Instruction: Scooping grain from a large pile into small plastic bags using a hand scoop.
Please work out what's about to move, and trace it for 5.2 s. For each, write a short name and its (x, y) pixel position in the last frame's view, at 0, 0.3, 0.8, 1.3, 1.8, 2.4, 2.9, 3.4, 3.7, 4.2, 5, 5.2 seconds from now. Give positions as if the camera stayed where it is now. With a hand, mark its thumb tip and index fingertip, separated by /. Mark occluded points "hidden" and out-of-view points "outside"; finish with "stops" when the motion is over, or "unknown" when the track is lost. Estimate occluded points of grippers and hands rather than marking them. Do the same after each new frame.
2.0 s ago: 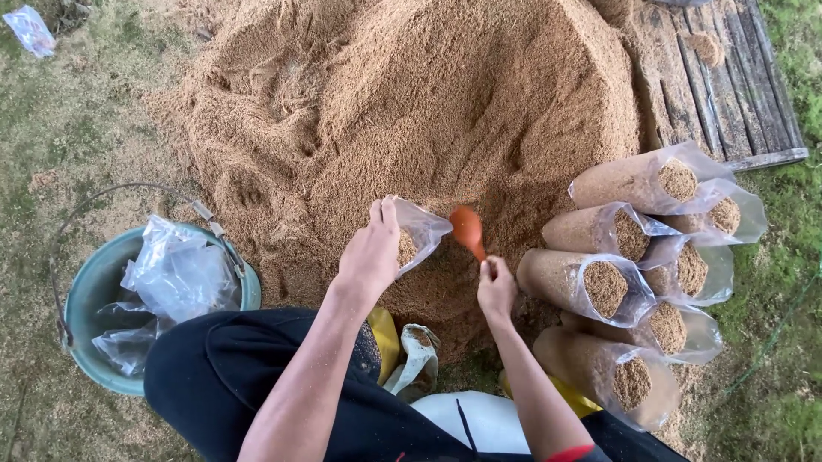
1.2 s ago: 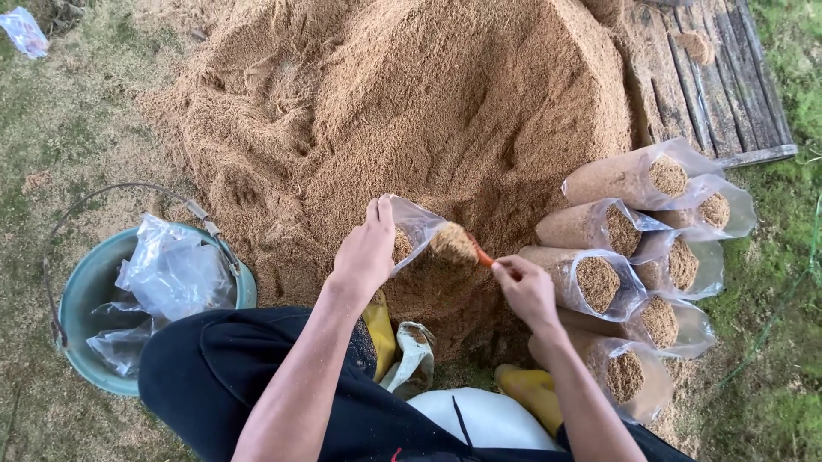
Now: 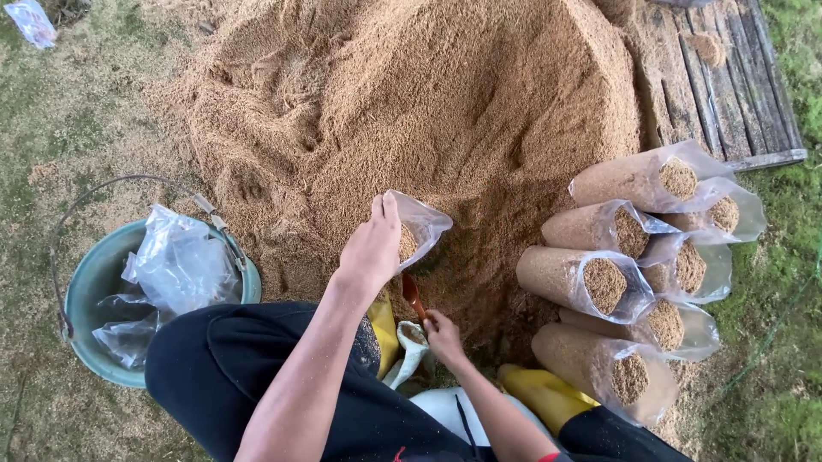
orange plastic scoop: (412, 293) (448, 266) (452, 235) (463, 237) (470, 216) (491, 199) (434, 255) (479, 206) (463, 208) (421, 280) (458, 217) (453, 215)
right hand: (428, 322)/(424, 316) (465, 288)/(458, 289) (485, 267)/(483, 258) (466, 269)/(464, 264) (489, 251)/(482, 243) (499, 243)/(497, 235) (447, 274)/(443, 267) (502, 242)/(497, 234) (488, 248)/(484, 238) (432, 292)/(427, 282) (488, 258)/(481, 242) (479, 262)/(478, 245)

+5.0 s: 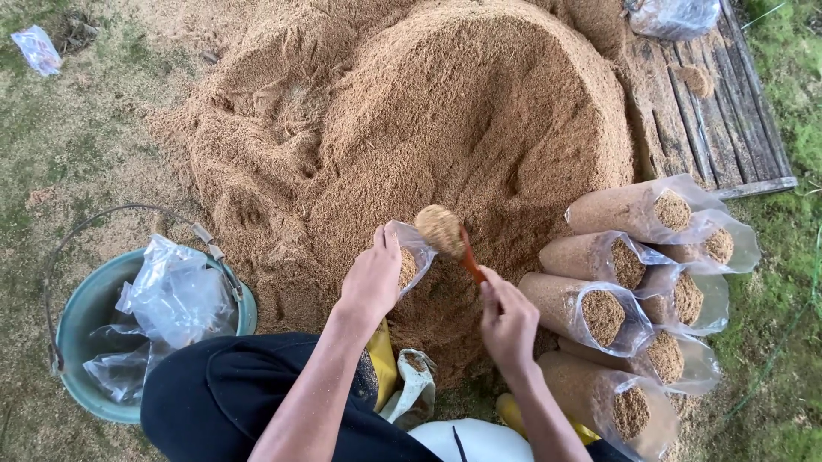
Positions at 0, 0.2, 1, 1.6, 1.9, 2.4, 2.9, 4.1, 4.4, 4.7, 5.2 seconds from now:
orange plastic scoop: (456, 243) (452, 240) (431, 299) (523, 355) (550, 346) (524, 340) (519, 334) (469, 257) (445, 251) (441, 252) (500, 273)
clear plastic bag of grain: (408, 259) (410, 259) (415, 258) (466, 299) (480, 332) (475, 336) (476, 329) (446, 319) (459, 318) (458, 309) (460, 310)
left hand: (374, 280)/(385, 231) (374, 281)/(383, 231) (381, 277)/(393, 228) (431, 319)/(453, 261) (461, 347)/(490, 305) (441, 343)/(486, 308) (445, 333)/(470, 290) (411, 325)/(410, 320) (424, 317)/(431, 306) (438, 321)/(453, 321) (427, 319)/(431, 284)
right hand: (486, 284)/(479, 268) (478, 288)/(476, 270) (454, 326)/(447, 322) (550, 408)/(541, 393) (571, 404)/(562, 386) (545, 390)/(539, 372) (540, 375)/(534, 364) (484, 288)/(482, 284) (459, 274)/(460, 269) (465, 279)/(462, 273) (525, 318)/(525, 300)

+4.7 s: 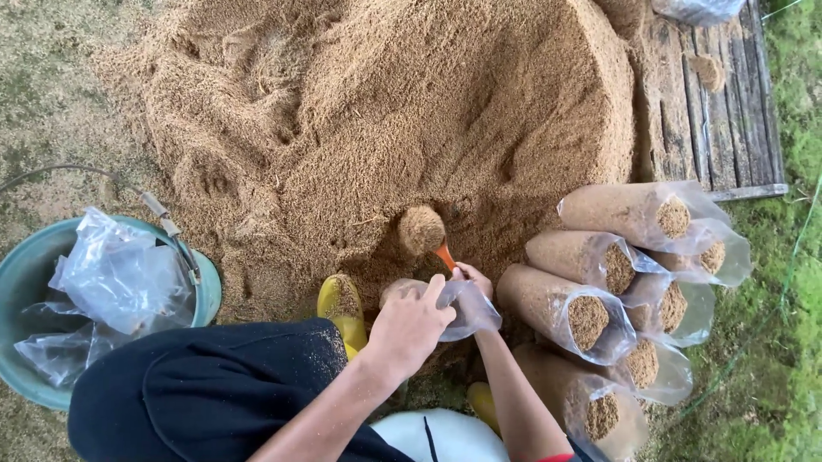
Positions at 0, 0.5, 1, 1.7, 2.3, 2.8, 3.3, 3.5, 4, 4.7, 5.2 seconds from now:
orange plastic scoop: (433, 240) (495, 275) (467, 256) (418, 253) (488, 293) (449, 233) (413, 254) (444, 250) (475, 303) (493, 303) (474, 300)
clear plastic bag of grain: (447, 309) (448, 308) (444, 318) (444, 321) (445, 319) (446, 320) (444, 319) (442, 322) (446, 321) (443, 318) (438, 327)
left hand: (425, 320)/(440, 320) (412, 315)/(421, 278) (411, 333)/(419, 307) (409, 338)/(415, 302) (409, 322)/(416, 295) (413, 332)/(419, 307) (410, 329)/(419, 299) (404, 322)/(420, 295) (404, 319)/(411, 293) (413, 320)/(415, 304) (425, 322)/(413, 306)
right hand: (455, 270)/(453, 264) (516, 325)/(518, 306) (483, 299)/(481, 287) (446, 279)/(446, 269) (525, 328)/(526, 315) (467, 269)/(465, 260) (447, 279)/(445, 269) (478, 279)/(473, 270) (524, 339)/(523, 325) (499, 355)/(494, 350) (485, 353)/(481, 351)

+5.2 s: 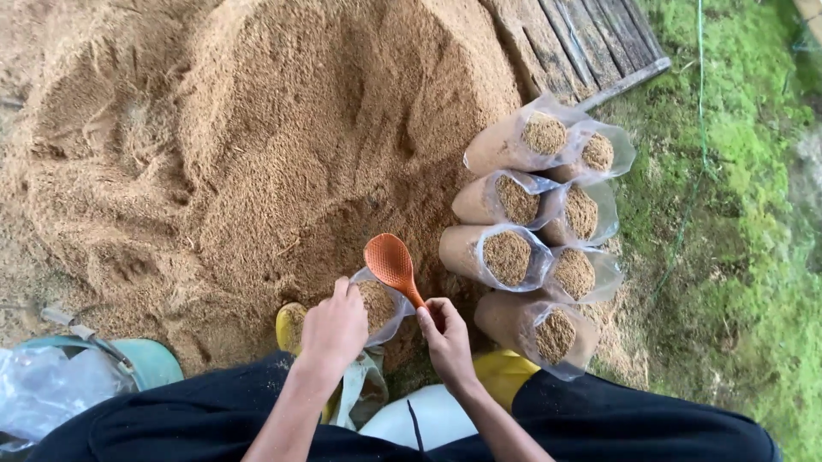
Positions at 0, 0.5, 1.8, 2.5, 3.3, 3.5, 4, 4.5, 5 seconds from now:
orange plastic scoop: (396, 271) (415, 274) (334, 303) (330, 288) (332, 285) (331, 303) (303, 311) (318, 279) (336, 229)
clear plastic bag of grain: (375, 308) (380, 309) (336, 350) (368, 357) (347, 353) (337, 342) (328, 342) stops
left hand: (360, 308)/(346, 298) (344, 323)/(350, 296) (382, 399)/(383, 387) (412, 413)/(413, 408) (392, 388)/(389, 384) (386, 385)/(386, 370) (383, 380)/(379, 367) (378, 380)/(373, 369) (359, 379)/(358, 359)
right hand: (422, 314)/(418, 314) (435, 322)/(431, 315) (356, 286)/(363, 288) (351, 274)/(358, 277) (351, 268)/(357, 269) (348, 282)/(355, 284) (325, 288)/(333, 292) (342, 259)/(347, 264) (363, 231)/(364, 233)

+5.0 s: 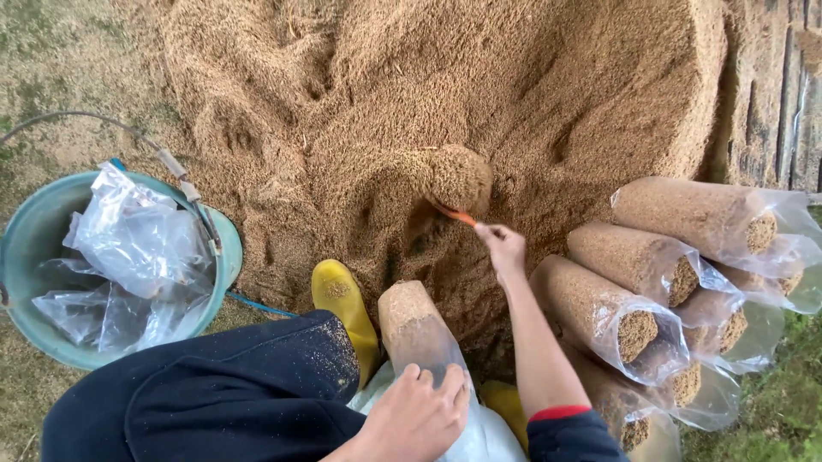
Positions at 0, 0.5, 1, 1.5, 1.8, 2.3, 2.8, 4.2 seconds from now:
orange plastic scoop: (451, 212) (429, 218) (454, 226) (456, 287) (475, 296) (512, 271) (472, 238) (484, 211)
clear plastic bag of grain: (420, 338) (417, 332) (419, 347) (416, 352) (440, 337) (424, 275) (432, 281) (443, 272)
left hand: (444, 399)/(449, 376) (413, 370)/(434, 341) (416, 366)/(430, 348) (405, 325)/(425, 320) (398, 320)/(424, 307) (375, 278)/(388, 242) (392, 278)/(397, 263) (393, 275)/(411, 250)
right hand: (478, 229)/(476, 229) (456, 236)/(455, 239) (482, 243)/(482, 245) (475, 313)/(474, 314) (485, 329)/(483, 322) (508, 311)/(506, 305) (475, 271)/(476, 264) (488, 242)/(492, 232)

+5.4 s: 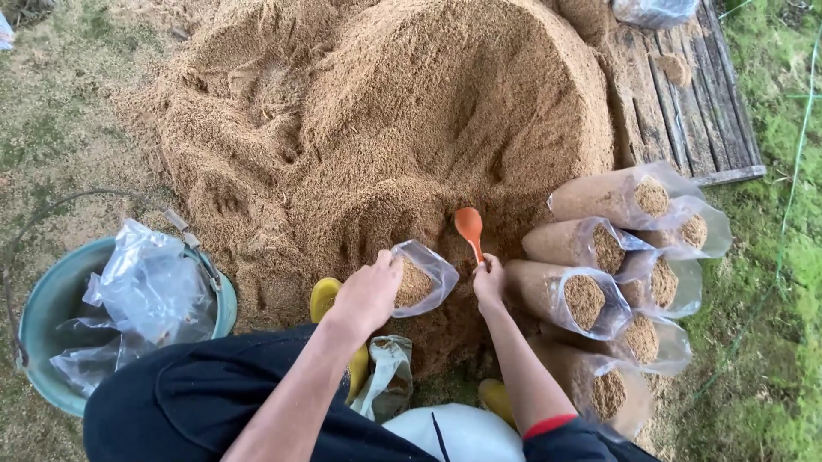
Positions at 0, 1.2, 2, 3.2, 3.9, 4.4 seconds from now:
orange plastic scoop: (471, 232) (440, 275) (427, 255) (447, 233) (434, 234) (450, 229)
clear plastic bag of grain: (417, 280) (401, 289) (400, 291) (394, 299) (397, 295) (398, 304)
left hand: (374, 293)/(389, 266) (361, 294)/(357, 293) (370, 295)/(348, 280) (364, 278)/(343, 270) (357, 297)/(358, 295) (359, 301)/(360, 299)
right hand: (481, 264)/(480, 256) (481, 321)/(475, 305) (437, 278)/(437, 270) (461, 265)/(459, 259) (465, 258)/(462, 256) (473, 267)/(470, 261)

